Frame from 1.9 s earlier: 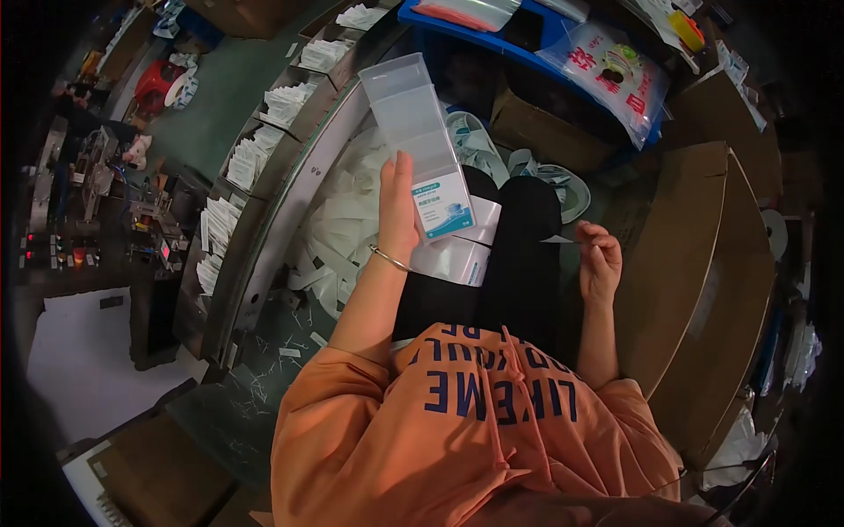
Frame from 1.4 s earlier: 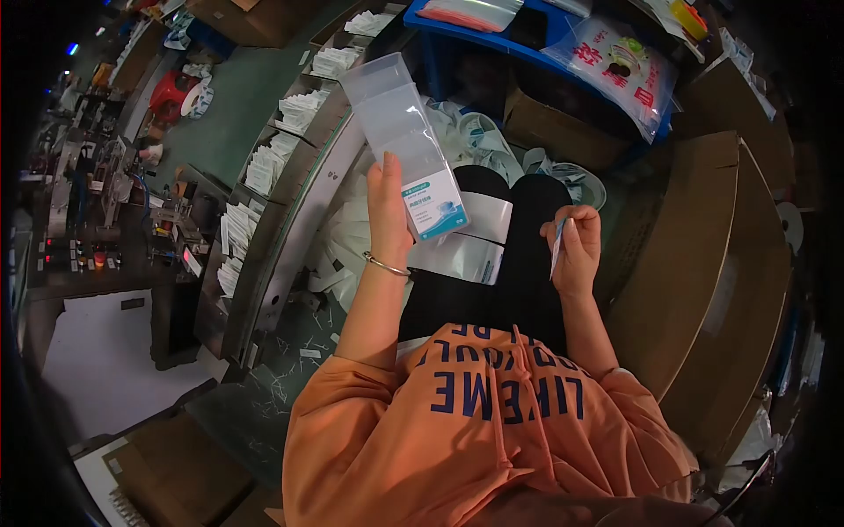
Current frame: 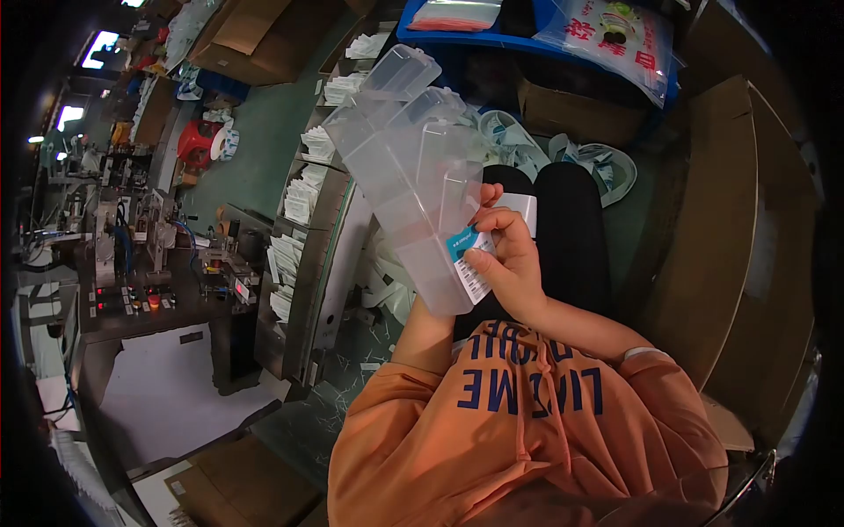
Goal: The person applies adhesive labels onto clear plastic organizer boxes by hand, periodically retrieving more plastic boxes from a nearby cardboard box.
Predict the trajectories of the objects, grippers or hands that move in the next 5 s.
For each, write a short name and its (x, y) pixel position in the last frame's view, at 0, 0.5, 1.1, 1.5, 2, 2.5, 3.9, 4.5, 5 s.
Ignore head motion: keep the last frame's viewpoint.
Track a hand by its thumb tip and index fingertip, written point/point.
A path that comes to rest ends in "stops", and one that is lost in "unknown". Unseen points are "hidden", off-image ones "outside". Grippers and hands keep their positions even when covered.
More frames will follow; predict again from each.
clear plastic organizer box: (411, 191) (394, 189) (481, 166) (440, 167) hidden hidden hidden hidden hidden
clear plastic organizer box: hidden hidden hidden hidden (305, 157) (445, 229) (425, 226) stops
left hand: (415, 205)/(449, 170) (406, 206)/(446, 171) (409, 184)/(437, 133) (353, 209)/(405, 127) (277, 198)/(306, 143) (425, 246)/(461, 213) (393, 236)/(426, 212) stops
right hand: (462, 258)/(477, 229) (463, 300)/(462, 240) (539, 285)/(558, 217) (534, 280)/(590, 171) unknown

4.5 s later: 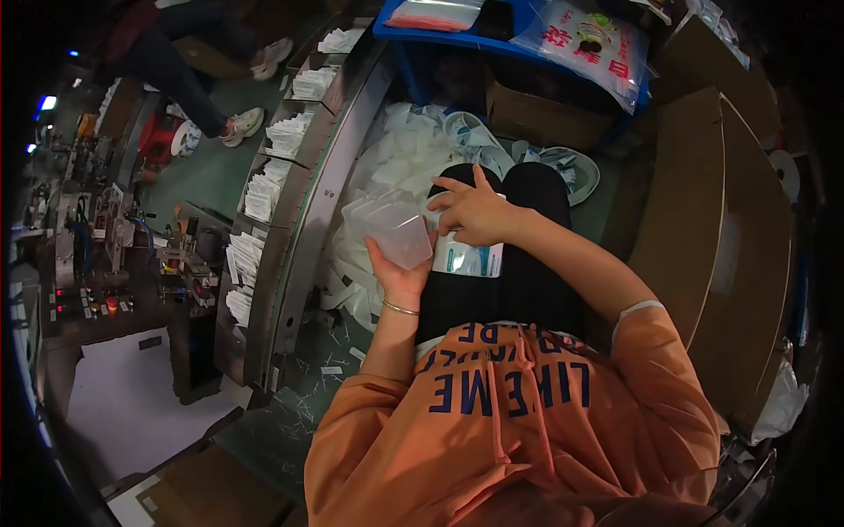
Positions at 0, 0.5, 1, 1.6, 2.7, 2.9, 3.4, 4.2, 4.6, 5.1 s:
clear plastic organizer box: (390, 228) (394, 227) (393, 227) (395, 210) (457, 190) (457, 188) (452, 190) (434, 171) (451, 173) (398, 189)
teal and white adhesive label: (468, 261) (468, 261) (468, 261) (527, 283) (482, 242) (481, 241) (477, 237) (461, 213) (467, 214) (397, 219)
left hand: (359, 238)/(390, 214) (361, 235)/(394, 213) (361, 233)/(389, 212) (372, 212)/(392, 199) (422, 200)/(448, 188) (422, 202)/(445, 188) (415, 204)/(434, 188) (392, 183)/(418, 171) (417, 174)/(444, 168) (370, 195)/(395, 177)
right hand: (456, 238)/(448, 238) (458, 241)/(462, 240) (455, 236)/(451, 238) (544, 271)/(546, 267) (471, 238)/(486, 217) (473, 235)/(487, 216) (491, 233)/(502, 209) (532, 271)/(533, 275) (532, 242)/(530, 239) (479, 196)/(458, 190)

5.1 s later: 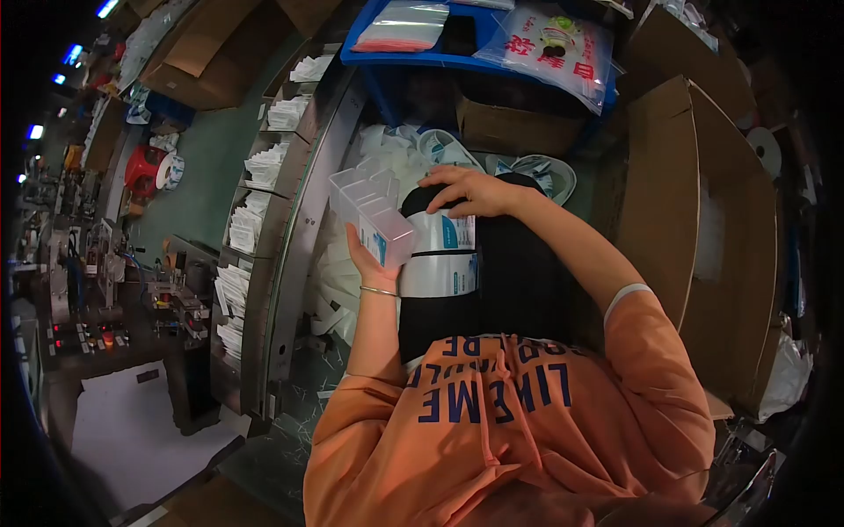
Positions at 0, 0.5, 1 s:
clear plastic organizer box: (372, 215) (367, 220) (354, 219)
teal and white adhesive label: (446, 232) (464, 229) (480, 271)
left hand: (345, 223)/(368, 203) (339, 229)/(360, 207) (331, 225)/(389, 190)
right hand: (449, 215)/(428, 211) (489, 229)/(488, 224) (483, 235)/(485, 223)

